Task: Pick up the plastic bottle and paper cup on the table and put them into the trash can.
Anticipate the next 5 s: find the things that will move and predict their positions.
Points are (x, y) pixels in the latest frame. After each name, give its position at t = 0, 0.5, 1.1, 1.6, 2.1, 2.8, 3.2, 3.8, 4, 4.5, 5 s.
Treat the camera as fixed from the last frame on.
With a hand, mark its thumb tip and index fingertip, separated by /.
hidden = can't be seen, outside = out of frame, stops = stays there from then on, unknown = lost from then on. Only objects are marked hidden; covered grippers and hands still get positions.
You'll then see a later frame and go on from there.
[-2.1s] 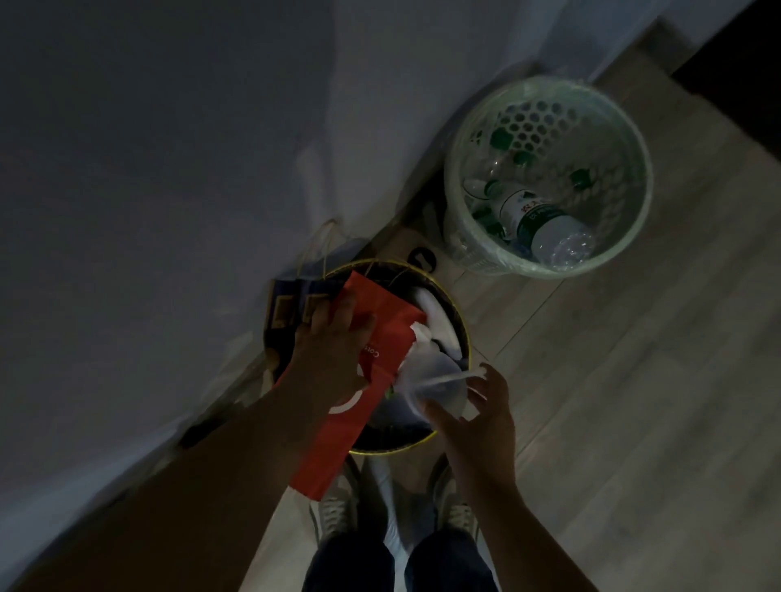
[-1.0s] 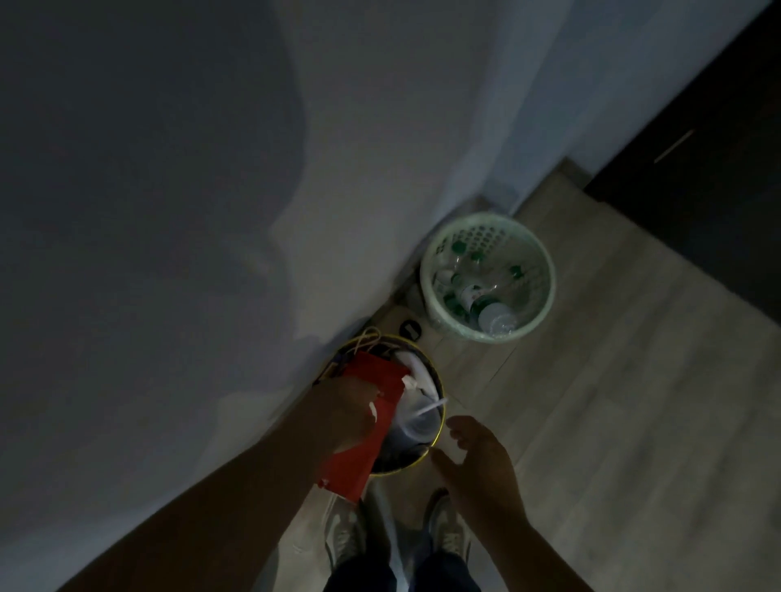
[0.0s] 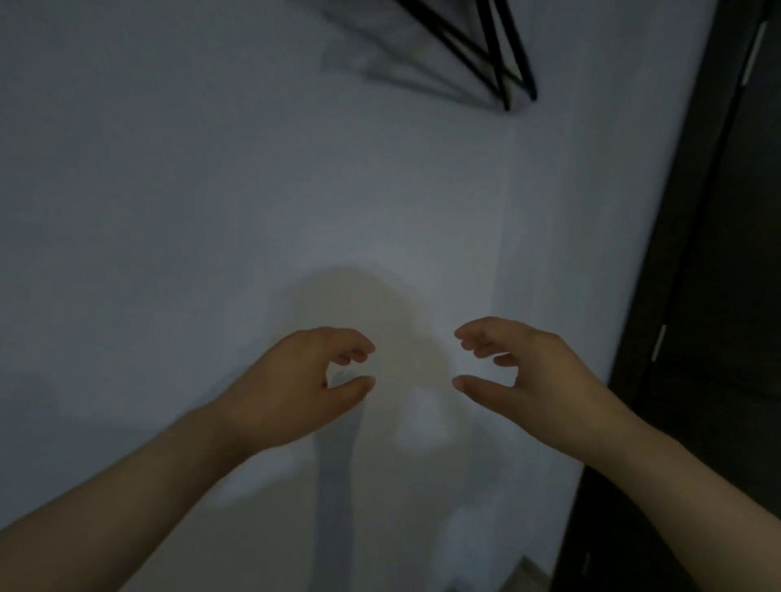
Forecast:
left hand: (374, 376)/(380, 348) (97, 427)/(109, 352) unknown
right hand: (452, 380)/(450, 336) (258, 364)/(234, 290) unknown

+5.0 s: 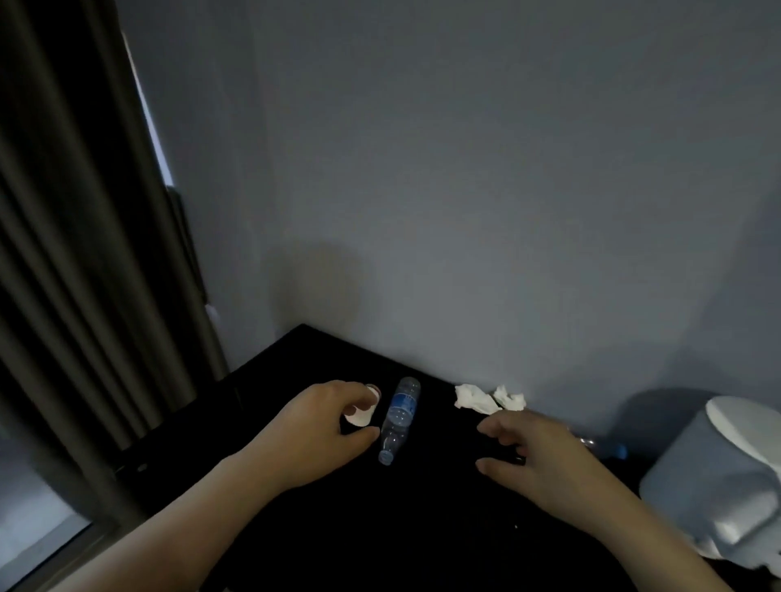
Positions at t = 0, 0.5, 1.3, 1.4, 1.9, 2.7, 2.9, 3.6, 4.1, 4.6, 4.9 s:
plastic bottle with blue label: (399, 419) (399, 419) (399, 419) (404, 418) (404, 435) (344, 406) (320, 396) (272, 389) (326, 381) (499, 462) outside
crumpled white tissues: (488, 399) (488, 399) (483, 397) (482, 399) (463, 405) (425, 422) (402, 397) (371, 408) (426, 417) outside hidden
white paper cup with red band: (362, 406) (362, 406) (362, 406) (362, 406) (362, 406) (362, 406) (362, 406) (349, 415) (403, 419) outside hidden
left hand: (377, 431)/(382, 400) (367, 385)/(375, 366) (412, 407)/(408, 396) (417, 407)/(409, 392) (413, 441)/(396, 400) (345, 413)/(340, 377) (318, 403)/(313, 368) (267, 394)/(263, 366) (321, 385)/(320, 359) (488, 485)/(494, 424) outside
right hand: (474, 467)/(475, 434) (454, 417)/(463, 392) (475, 398)/(502, 390) (471, 401)/(499, 390) (456, 424)/(475, 392) (397, 437)/(411, 429) (370, 408)/(392, 402) (333, 409)/(365, 407) (381, 419)/(415, 415) outside unknown

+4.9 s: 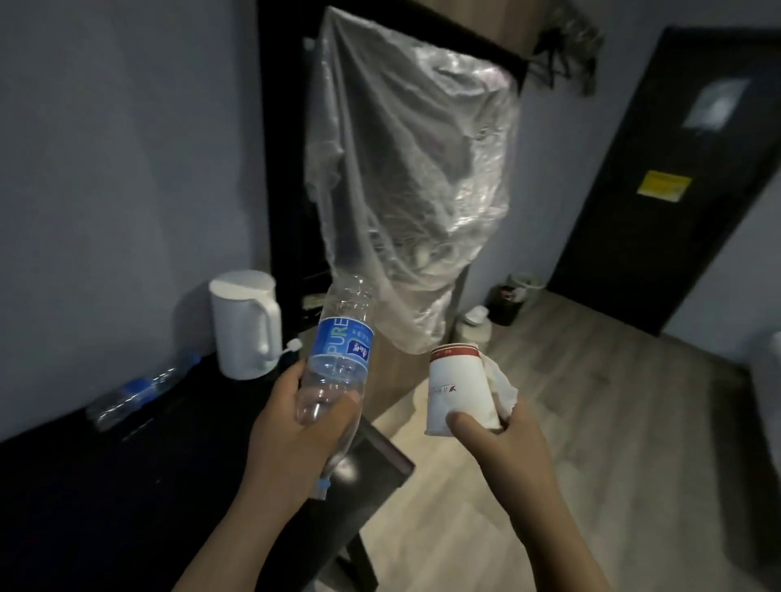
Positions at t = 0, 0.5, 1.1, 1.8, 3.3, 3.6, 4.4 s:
plastic bottle with blue label: (338, 372) (606, 318) (608, 271) (597, 237) (548, 210) (542, 214) (523, 248)
crumpled white tissues: (500, 386) (772, 355) (722, 278) (675, 237) (578, 221) (563, 226) (528, 265)
white paper cup with red band: (460, 389) (724, 353) (696, 280) (661, 239) (573, 221) (560, 226) (528, 263)
left hand: (358, 395)/(331, 362) (624, 339)/(593, 317) (612, 280)/(600, 272) (602, 242)/(588, 240) (550, 212)/(541, 212) (544, 217)/(536, 217) (526, 253)/(519, 253)
right hand: (453, 419)/(465, 381) (709, 375)/(739, 356) (685, 291)/(707, 279) (658, 246)/(664, 239) (572, 225)/(574, 224) (558, 229)/(559, 228) (527, 267)/(526, 269)

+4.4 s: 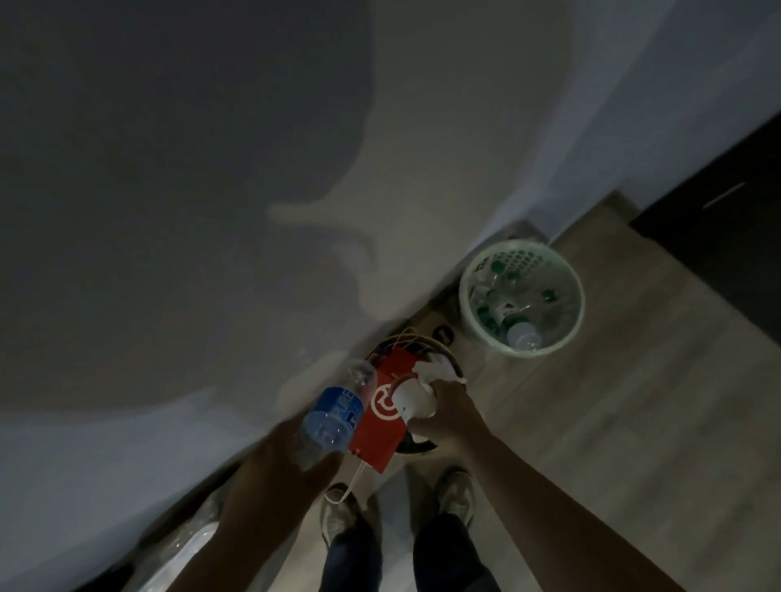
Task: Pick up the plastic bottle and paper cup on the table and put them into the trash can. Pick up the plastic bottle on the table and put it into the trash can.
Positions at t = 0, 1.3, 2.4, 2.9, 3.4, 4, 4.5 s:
plastic bottle with blue label: (334, 417) (550, 280) hidden hidden hidden hidden hidden
white paper cup with red band: (414, 404) (456, 404) hidden hidden hidden hidden hidden
left hand: (343, 451)/(318, 427) (525, 317)/(512, 306) unknown
right hand: (406, 420)/(426, 382) (569, 425)/(574, 403) unknown

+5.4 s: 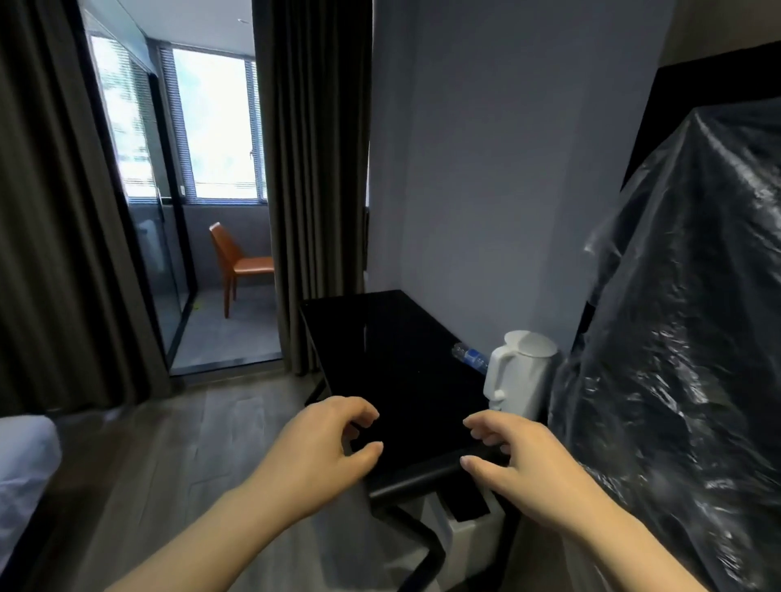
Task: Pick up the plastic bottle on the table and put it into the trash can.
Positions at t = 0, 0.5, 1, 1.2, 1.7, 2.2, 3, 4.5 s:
plastic bottle with blue label: (473, 359) (473, 359) (473, 359) (473, 359) (474, 358) (467, 369) (495, 312) hidden
left hand: (386, 442)/(387, 410) (397, 341)/(399, 329) (405, 317)/(407, 311) (411, 314)/(412, 307) (428, 315)/(428, 312) (426, 325)/(426, 322) (449, 295)/(455, 290) unknown
right hand: (460, 458)/(455, 417) (440, 355)/(442, 339) (444, 339)/(454, 330) (454, 340)/(463, 335) (469, 351)/(480, 347) (462, 360)/(472, 357) (474, 291)/(492, 299) unknown

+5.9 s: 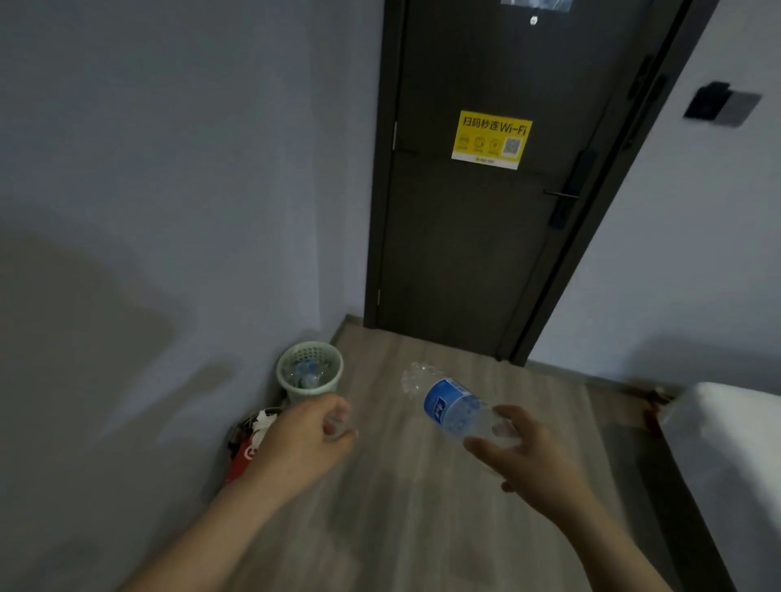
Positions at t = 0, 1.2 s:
plastic bottle with blue label: (461, 413) (360, 297)
left hand: (357, 432)/(355, 414) (318, 299)/(310, 301)
right hand: (465, 438)/(488, 403) (361, 299)/(368, 297)

